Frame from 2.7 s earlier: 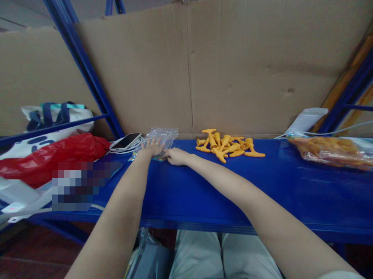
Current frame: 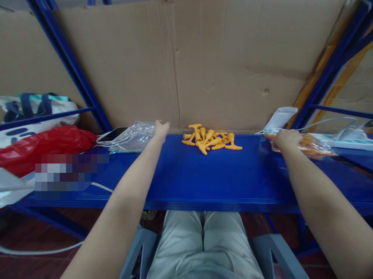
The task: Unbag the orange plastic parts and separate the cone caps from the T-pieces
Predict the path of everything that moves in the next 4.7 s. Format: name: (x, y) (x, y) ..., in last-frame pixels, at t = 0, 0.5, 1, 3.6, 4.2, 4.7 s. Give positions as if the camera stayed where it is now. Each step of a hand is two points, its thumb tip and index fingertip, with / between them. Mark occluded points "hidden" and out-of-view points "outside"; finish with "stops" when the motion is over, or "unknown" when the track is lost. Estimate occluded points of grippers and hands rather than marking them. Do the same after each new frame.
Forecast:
clear plastic bag with colorful header: (298, 143) (291, 143) (275, 141) (190, 146) (195, 145) (196, 142)
left hand: (167, 125)/(162, 122) (164, 134)/(160, 130) (167, 135)/(163, 129) unknown
right hand: (277, 137)/(283, 136) (281, 139)/(291, 136) (262, 142)/(269, 133) (209, 144)/(208, 144) (218, 138)/(219, 138) (222, 137)/(222, 137)

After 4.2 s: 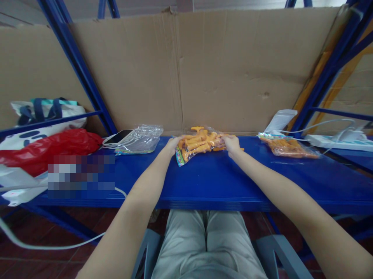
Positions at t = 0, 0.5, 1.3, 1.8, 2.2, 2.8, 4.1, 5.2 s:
clear plastic bag with colorful header: (198, 146) (200, 143) (206, 135) (206, 122) (207, 116) (207, 113) (181, 82) (214, 121)
right hand: (220, 139)/(221, 139) (224, 139)/(224, 139) (213, 135)/(210, 134) (218, 106)/(214, 110) (217, 90)/(213, 97) (215, 87)/(217, 99) (211, 116)/(204, 125) (226, 111)/(219, 115)

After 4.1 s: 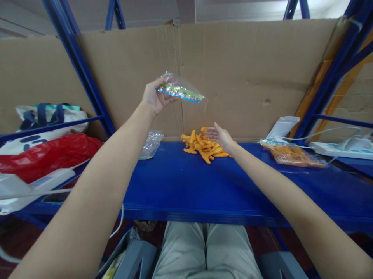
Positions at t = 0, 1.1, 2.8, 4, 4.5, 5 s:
clear plastic bag with colorful header: (182, 89) (215, 127) (205, 150) (204, 153) (206, 148) (152, 128)
left hand: (163, 78)/(172, 78) (193, 128)/(199, 128) (189, 136)/(189, 142) (188, 139)/(186, 140) (192, 143)/(192, 137) (143, 121)/(140, 118)
right hand: (212, 122)/(205, 131) (227, 118)/(220, 121) unknown

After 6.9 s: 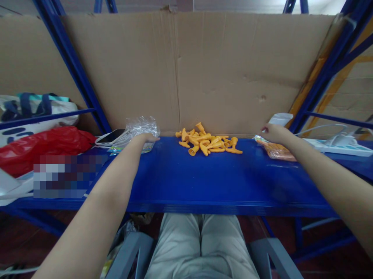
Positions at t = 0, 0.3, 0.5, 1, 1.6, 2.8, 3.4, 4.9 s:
clear plastic bag with colorful header: (279, 150) (284, 149) (283, 149) (280, 139) (232, 107) (191, 139) (190, 140) (203, 146)
left hand: (159, 138)/(152, 138) (179, 135)/(176, 136) (188, 135)/(187, 135) (190, 143)/(193, 143) (190, 123)/(204, 137) (183, 138)/(184, 130) (186, 128)/(186, 127) unknown
right hand: (258, 135)/(262, 132) (268, 153)/(270, 151) (270, 154)/(270, 153) (281, 134)/(279, 132) (260, 86)/(251, 87) (203, 151)/(201, 137) (208, 140)/(210, 142) (218, 132)/(221, 136)

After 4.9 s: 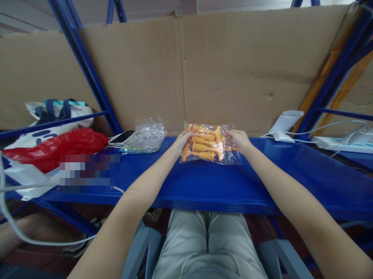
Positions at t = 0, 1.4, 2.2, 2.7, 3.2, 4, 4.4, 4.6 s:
clear plastic bag with colorful header: (209, 144) (189, 134) (206, 126) (212, 118) (214, 121) (215, 119) (213, 108) (213, 83)
right hand: (224, 131)/(226, 135) (213, 137)/(212, 140) (220, 123)/(218, 124) (224, 107)/(224, 109) (224, 101)/(222, 104) (226, 98)/(227, 101) (226, 93)/(224, 97) (233, 76)/(226, 81)

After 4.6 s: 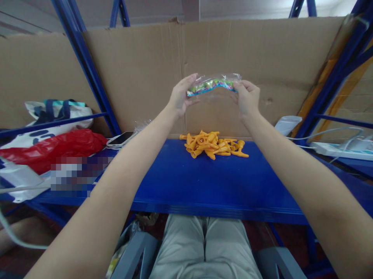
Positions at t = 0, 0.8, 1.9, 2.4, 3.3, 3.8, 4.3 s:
clear plastic bag with colorful header: (213, 88) (215, 138) (221, 131) (219, 134) stops
left hand: (191, 78)/(192, 76) (199, 143)/(199, 143) (201, 143)/(193, 146) (199, 143)/(196, 147) (198, 148)/(194, 149) stops

